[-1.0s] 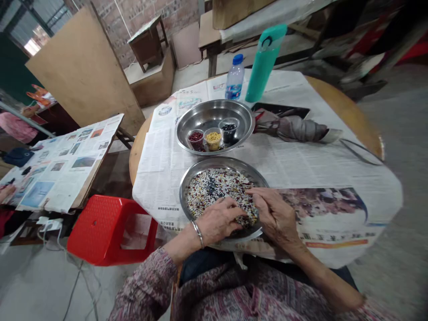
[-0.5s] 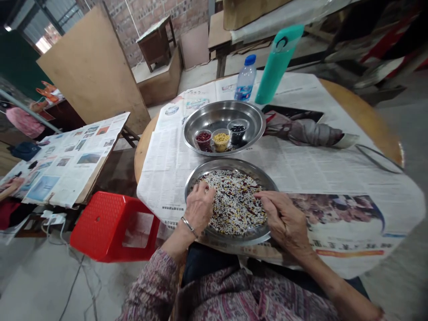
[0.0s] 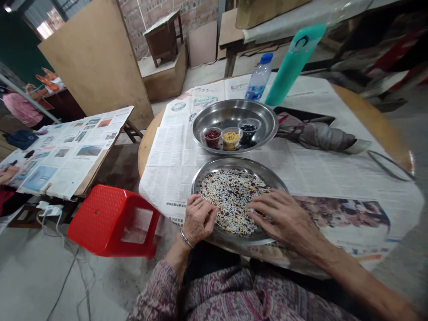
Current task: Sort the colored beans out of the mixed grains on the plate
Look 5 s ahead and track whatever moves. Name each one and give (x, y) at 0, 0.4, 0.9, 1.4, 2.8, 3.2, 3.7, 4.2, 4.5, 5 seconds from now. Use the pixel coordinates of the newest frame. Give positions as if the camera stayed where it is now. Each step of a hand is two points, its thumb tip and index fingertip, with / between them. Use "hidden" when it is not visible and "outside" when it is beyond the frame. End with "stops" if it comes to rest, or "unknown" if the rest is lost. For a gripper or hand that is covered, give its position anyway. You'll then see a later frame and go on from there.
mixed grains and beans: (233, 200) (231, 201) (239, 194) (235, 199) (237, 193) (237, 195) (240, 195) (240, 192) (234, 202) (237, 195)
left hand: (216, 209)/(216, 216) (219, 211)/(213, 219) (217, 211)/(214, 204) (218, 211)/(215, 206) (218, 211)/(211, 193) stops
right hand: (247, 212)/(244, 209) (245, 197)/(240, 200) (215, 209)/(204, 205) (246, 223)/(250, 231) (228, 204)/(221, 205) (247, 221)/(251, 230) (222, 200)/(217, 198) (215, 214)/(210, 217) (230, 183)/(228, 182) (229, 204)/(219, 205)

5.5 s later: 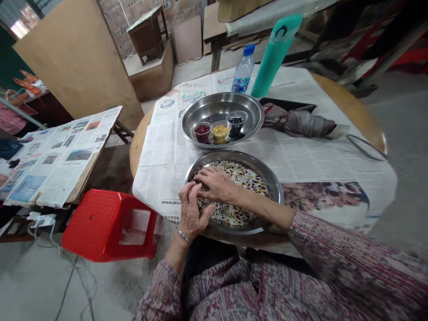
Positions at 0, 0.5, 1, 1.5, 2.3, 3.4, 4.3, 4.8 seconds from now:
mixed grains and beans: (235, 189) (227, 188) (225, 196) (228, 185) (232, 186) hidden (228, 186) (226, 197)
left hand: (213, 206)/(202, 185) (204, 203)/(202, 213) (205, 203)/(210, 203) (210, 205)/(210, 205) (210, 205)/(207, 197) stops
right hand: (197, 191)/(195, 182) (237, 212)/(236, 217) (218, 179)/(216, 172) (227, 212)/(225, 210) (210, 207)/(206, 208) unknown

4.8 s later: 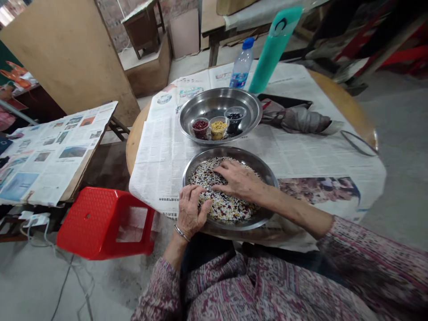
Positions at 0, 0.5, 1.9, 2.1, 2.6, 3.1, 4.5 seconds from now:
mixed grains and beans: (223, 193) (227, 182) (221, 192) (225, 192) (230, 182) (225, 192) (221, 183)
left hand: (208, 200)/(207, 191) (209, 200)/(208, 193) (209, 200)/(208, 194) (208, 200)/(208, 194) (209, 203)/(201, 186) (207, 201)/(200, 184) (225, 189)/(229, 180)
right hand: (213, 182)/(212, 175) (224, 209)/(218, 212) (225, 188)/(220, 184) (215, 188)/(210, 181) (210, 204)/(205, 206) (225, 175)/(220, 172) (235, 188)/(229, 186)

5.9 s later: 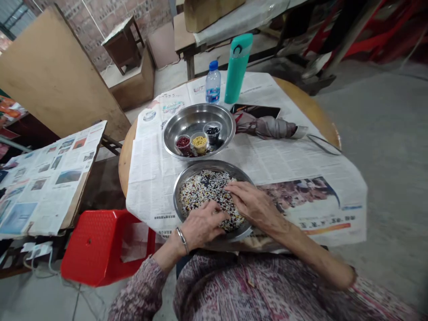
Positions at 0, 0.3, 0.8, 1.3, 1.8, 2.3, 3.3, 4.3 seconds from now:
mixed grains and beans: (209, 193) (211, 194) (211, 202) (210, 190) (217, 198) (213, 191) (219, 198) (209, 188)
left hand: (225, 226)/(228, 215) (218, 206)/(222, 206) (224, 198)/(228, 188) (240, 222)/(243, 218) (215, 193)/(208, 183) (220, 203)/(227, 196) (215, 183)/(216, 180) (244, 210)/(247, 198)
right hand: (234, 194)/(222, 190) (236, 200)/(226, 198) (239, 200)/(228, 195) (248, 201)/(241, 195) (238, 202)/(237, 204) (237, 202)/(234, 203) (244, 201)/(236, 192) (249, 201)/(239, 190)

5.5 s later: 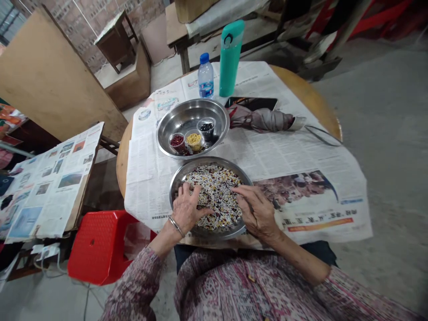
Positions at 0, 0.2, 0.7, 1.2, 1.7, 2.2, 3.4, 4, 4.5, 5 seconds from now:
mixed grains and beans: (213, 194) (208, 189) (214, 203) (213, 195) (215, 197) (204, 190) (207, 189) (212, 197) (208, 189) (213, 197)
left hand: (210, 206)/(203, 189) (222, 214)/(227, 208) (225, 184)/(227, 178) (210, 207)/(206, 199) (209, 190)/(207, 182) (238, 201)/(239, 193) (238, 217)/(234, 210) (201, 218)/(194, 198) (231, 215)/(236, 210) (191, 196)/(196, 196)

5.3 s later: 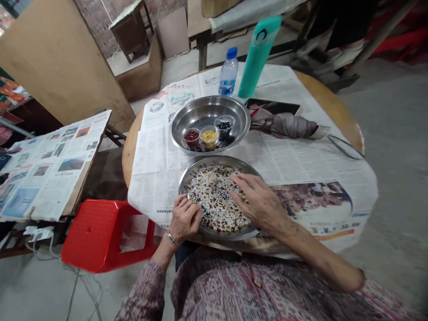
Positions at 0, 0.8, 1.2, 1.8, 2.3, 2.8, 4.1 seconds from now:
mixed grains and beans: (215, 196) (223, 190) (218, 201) (217, 199) (218, 197) (222, 191) (222, 204)
right hand: (229, 191)/(226, 177) (201, 212)/(189, 196) (211, 199)/(198, 186) (215, 202)/(203, 188) (227, 192)/(223, 183) (213, 219)/(209, 221) (202, 180)/(199, 175)

